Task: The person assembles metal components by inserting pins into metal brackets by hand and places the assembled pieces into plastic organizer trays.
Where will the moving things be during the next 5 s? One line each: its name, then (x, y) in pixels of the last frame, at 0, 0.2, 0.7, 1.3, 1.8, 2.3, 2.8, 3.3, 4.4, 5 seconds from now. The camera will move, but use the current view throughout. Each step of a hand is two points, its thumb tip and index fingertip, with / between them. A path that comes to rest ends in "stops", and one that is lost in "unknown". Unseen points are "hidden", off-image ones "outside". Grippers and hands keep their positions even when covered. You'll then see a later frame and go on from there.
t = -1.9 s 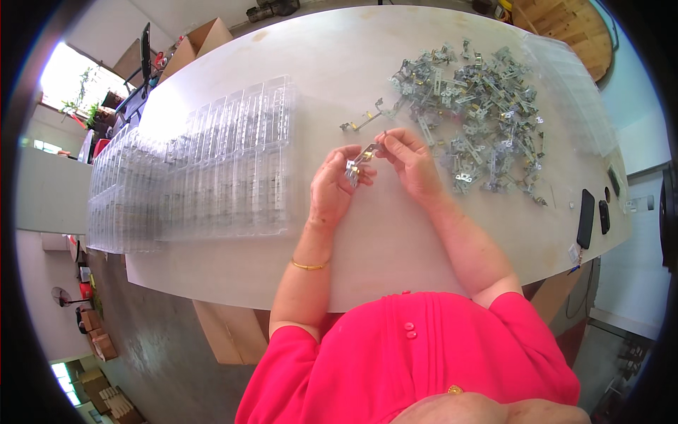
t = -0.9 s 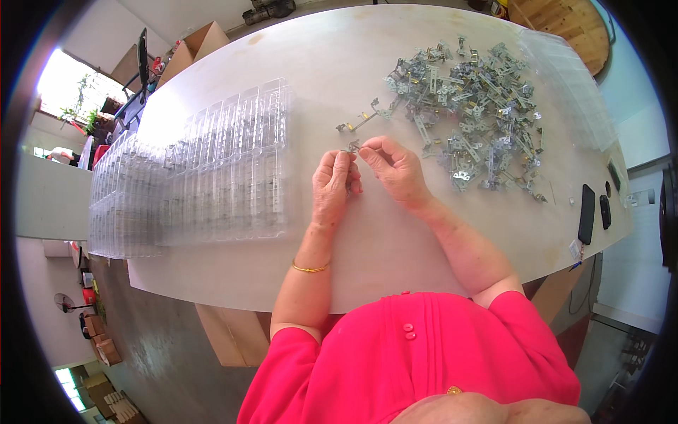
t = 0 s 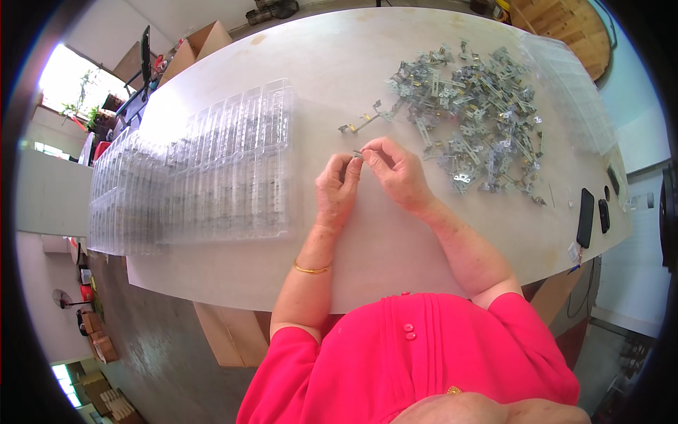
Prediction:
silver metal bracket: (350, 163) (354, 168) (347, 157) (349, 156) (353, 161) (365, 170) (362, 162) (356, 149) (359, 153) (362, 163)
thin metal pin: (358, 152) (361, 150) (366, 142) (362, 146) (359, 145) (363, 146) (370, 142) (373, 135) (372, 145) (377, 138)
left hand: (357, 160)/(354, 165) (365, 164)/(360, 168) (337, 152)/(350, 159) (339, 152)/(351, 159) (354, 158)/(356, 164) (373, 171)/(367, 168) (368, 163)/(360, 157) (358, 160)/(358, 160) (353, 159)/(348, 161) (365, 167)/(354, 168)
right hand: (366, 155)/(367, 152) (368, 153)/(372, 151) (371, 147)/(372, 150) (369, 150)/(368, 153) (374, 149)/(366, 148) (369, 149)/(366, 150) (375, 144)/(373, 148) (382, 140)/(381, 136) (381, 150)/(382, 150) (384, 145)/(383, 147)

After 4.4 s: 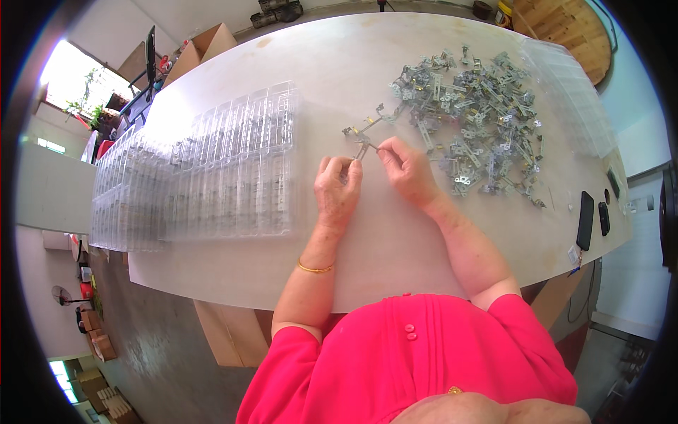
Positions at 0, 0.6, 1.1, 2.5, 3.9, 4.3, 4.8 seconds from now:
silver metal bracket: (360, 156) (363, 166) (367, 160) (176, 200) hidden hidden hidden
thin metal pin: (373, 147) (378, 141) (385, 140) (387, 140) (380, 137) stops
left hand: (355, 161)/(350, 164) (367, 169)/(356, 170) (368, 168)/(361, 163) (174, 204)/(173, 205) (360, 149)/(355, 138) (358, 119)/(351, 108) (358, 141)/(350, 136)

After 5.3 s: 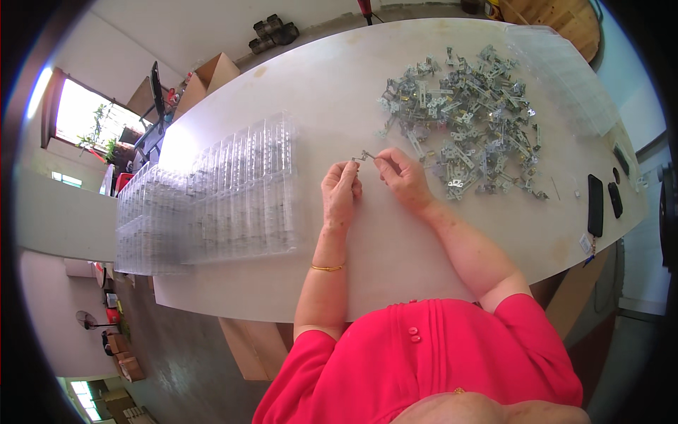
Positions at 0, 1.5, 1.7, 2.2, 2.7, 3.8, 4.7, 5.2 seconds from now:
silver metal bracket with brass contact: (354, 164) (352, 165) (350, 165) (353, 165) (356, 167) (373, 173) (364, 169) (368, 163)
thin metal pin: (370, 155) (380, 148) (373, 154) (368, 158) (370, 159) (378, 162) (373, 164) (386, 152)
left hand: (352, 163)/(358, 165) (350, 165)/(356, 169) (343, 163)/(351, 166) (348, 164)/(353, 167) (356, 167)/(358, 171) (371, 173)/(372, 178) (356, 164)/(366, 173) (360, 166)/(364, 151)
right hand: (378, 163)/(379, 162) (384, 153)/(386, 155) (377, 160)/(380, 159) (375, 163)/(378, 160) (375, 163)/(379, 161) (384, 162)/(380, 166) (379, 165)/(377, 166) (396, 149)/(391, 151)

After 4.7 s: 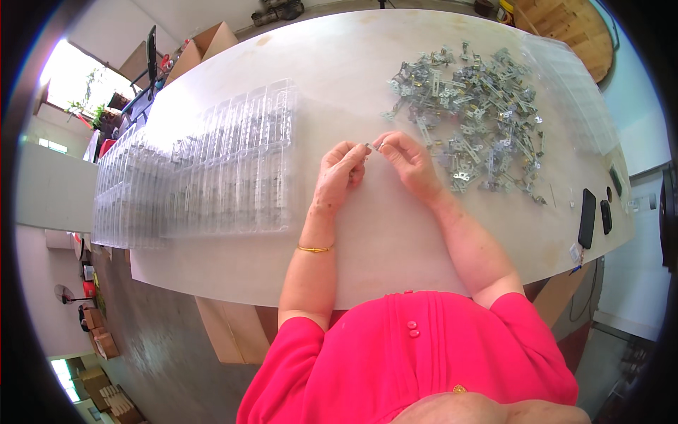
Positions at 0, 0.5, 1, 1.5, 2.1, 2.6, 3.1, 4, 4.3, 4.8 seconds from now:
silver metal bracket with brass contact: (367, 149) (371, 144) (353, 148) (358, 148) (362, 147) (375, 151) (385, 155) (363, 146) (363, 146) (378, 152)
thin metal pin: (377, 146) (392, 135) (377, 144) (368, 144) (370, 143) (377, 147) (387, 136) (374, 139) stops
left hand: (359, 144)/(367, 154) (364, 147)/(369, 132) (351, 142)/(362, 148) (354, 148)/(359, 151) (360, 150)/(358, 154) (372, 154)/(369, 157) (380, 158)/(378, 162) (360, 148)/(364, 154) (359, 149)/(358, 154) (369, 155)/(365, 159)
right hand: (383, 148)/(381, 148) (401, 133)/(397, 135) (383, 144)/(379, 147) (376, 150)/(373, 150) (378, 148)/(380, 143) (380, 150)/(381, 145) (387, 139)/(389, 137) (380, 145)/(377, 141) (383, 144)/(378, 141) (392, 147)/(376, 142)

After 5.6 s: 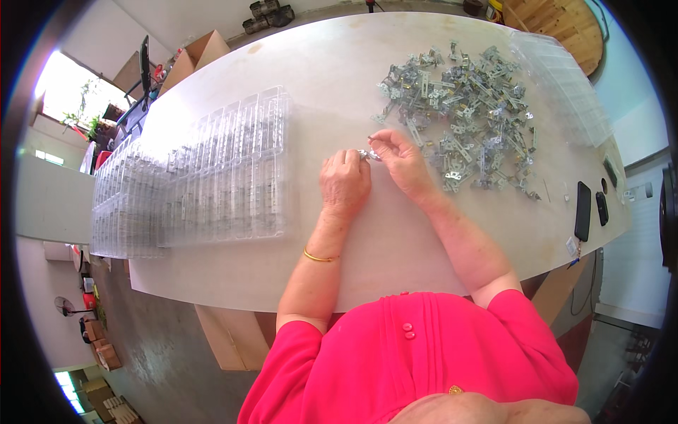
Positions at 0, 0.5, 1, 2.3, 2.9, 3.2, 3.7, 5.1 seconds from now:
silver metal bracket with brass contact: (368, 155) (366, 159) (371, 153) (360, 147) (352, 145) (348, 146) (355, 143) (185, 147)
thin metal pin: (371, 138) (365, 146) (377, 133) (362, 149) (375, 138) (373, 137) (380, 135) (389, 131)
left hand: (361, 157)/(357, 163) (360, 161)/(355, 164) (362, 161)/(362, 156) (358, 156)/(353, 147) (350, 153)/(344, 151) (349, 153)/(340, 146) (357, 150)/(350, 146) (183, 149)/(182, 153)
right hand: (374, 142)/(370, 141) (373, 150)/(372, 150) (382, 138)/(380, 139) (372, 152)/(373, 151) (381, 144)/(382, 145) (381, 143)/(380, 143) (386, 140)/(384, 141) (393, 137)/(391, 139)

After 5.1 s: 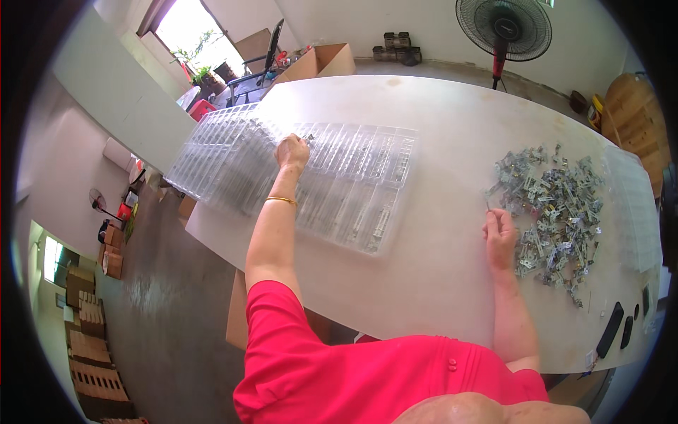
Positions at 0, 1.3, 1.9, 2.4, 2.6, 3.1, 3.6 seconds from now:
silver metal bracket with brass contact: (304, 139) (278, 123) (297, 151) (300, 150) (300, 151) hidden hidden
thin metal pin: (488, 207) (482, 207) (480, 207) (480, 207) (479, 208) (474, 197) hidden
left hand: (302, 139)/(298, 142) (281, 128)/(281, 125) (295, 158)/(300, 157) (297, 158)/(301, 157) (299, 160)/(300, 159) (392, 197)/(398, 190) (551, 364)/(557, 352)
right hand: (490, 214)/(487, 214) (483, 214)/(480, 215) (482, 215)/(480, 215) (482, 214)/(480, 215) (482, 215)/(479, 216) (479, 205)/(476, 205) (606, 67)/(597, 69)

